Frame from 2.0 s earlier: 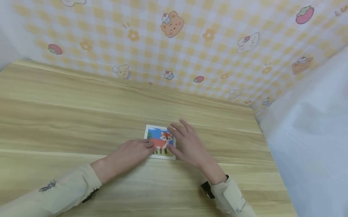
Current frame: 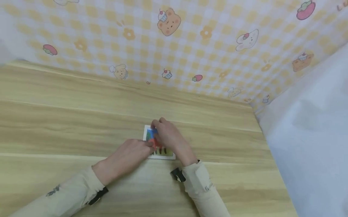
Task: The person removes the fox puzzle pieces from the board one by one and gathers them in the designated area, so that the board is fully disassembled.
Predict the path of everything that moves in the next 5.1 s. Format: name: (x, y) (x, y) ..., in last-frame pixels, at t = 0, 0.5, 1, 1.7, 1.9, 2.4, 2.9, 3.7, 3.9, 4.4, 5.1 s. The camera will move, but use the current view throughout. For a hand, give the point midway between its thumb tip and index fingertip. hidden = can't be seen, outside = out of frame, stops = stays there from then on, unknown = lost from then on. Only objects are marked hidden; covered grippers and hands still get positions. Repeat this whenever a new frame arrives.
blue sky and treetop puzzle piece: (151, 133) (151, 133) (151, 133) (150, 133) (151, 132) (155, 131) (175, 128) (178, 132) stops
right hand: (151, 132) (151, 132) (151, 132) (150, 132) (151, 132) (156, 131) (175, 129) (179, 134) (179, 134) (179, 135) (178, 126)

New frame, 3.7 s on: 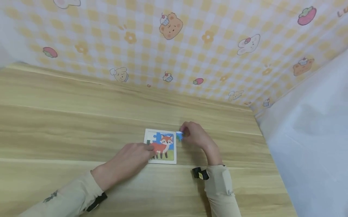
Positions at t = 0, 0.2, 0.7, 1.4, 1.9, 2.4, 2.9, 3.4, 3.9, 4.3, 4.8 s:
right hand: (180, 137) (180, 138) (180, 138) (179, 130) (162, 139) stops

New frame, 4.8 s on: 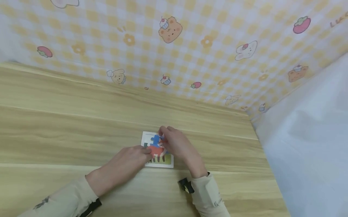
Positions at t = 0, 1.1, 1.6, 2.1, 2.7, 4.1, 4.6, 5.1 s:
blue sky and fox ear puzzle piece: (157, 140) (155, 145) (156, 144) (155, 145) (186, 134) (188, 139) stops
left hand: (142, 160) (143, 160) (144, 161) (144, 161) (147, 159) (147, 159) (146, 145) (144, 140)
right hand: (158, 140) (160, 144) (159, 146) (158, 145) (189, 137) (192, 141) (191, 141) (192, 139)

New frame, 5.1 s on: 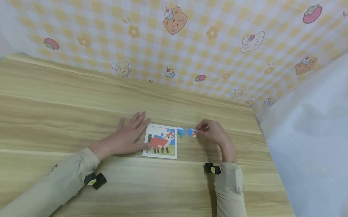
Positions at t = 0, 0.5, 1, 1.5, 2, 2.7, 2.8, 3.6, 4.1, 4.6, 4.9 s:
right hand: (196, 132) (193, 129) (174, 134) (172, 134) stops

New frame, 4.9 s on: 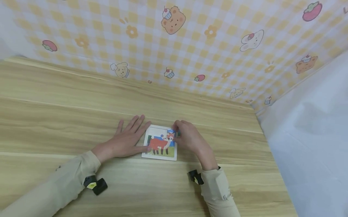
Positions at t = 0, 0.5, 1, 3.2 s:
fox face puzzle piece: (171, 134) (171, 134) (175, 132) (203, 135)
right hand: (171, 135) (172, 136) (176, 134) (203, 136)

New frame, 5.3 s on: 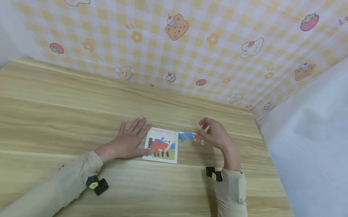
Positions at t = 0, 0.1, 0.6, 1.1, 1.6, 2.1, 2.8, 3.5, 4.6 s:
right hand: (197, 130) (193, 130) (164, 141) (154, 144) (154, 144) (154, 144) (154, 143) (154, 143) (158, 138)

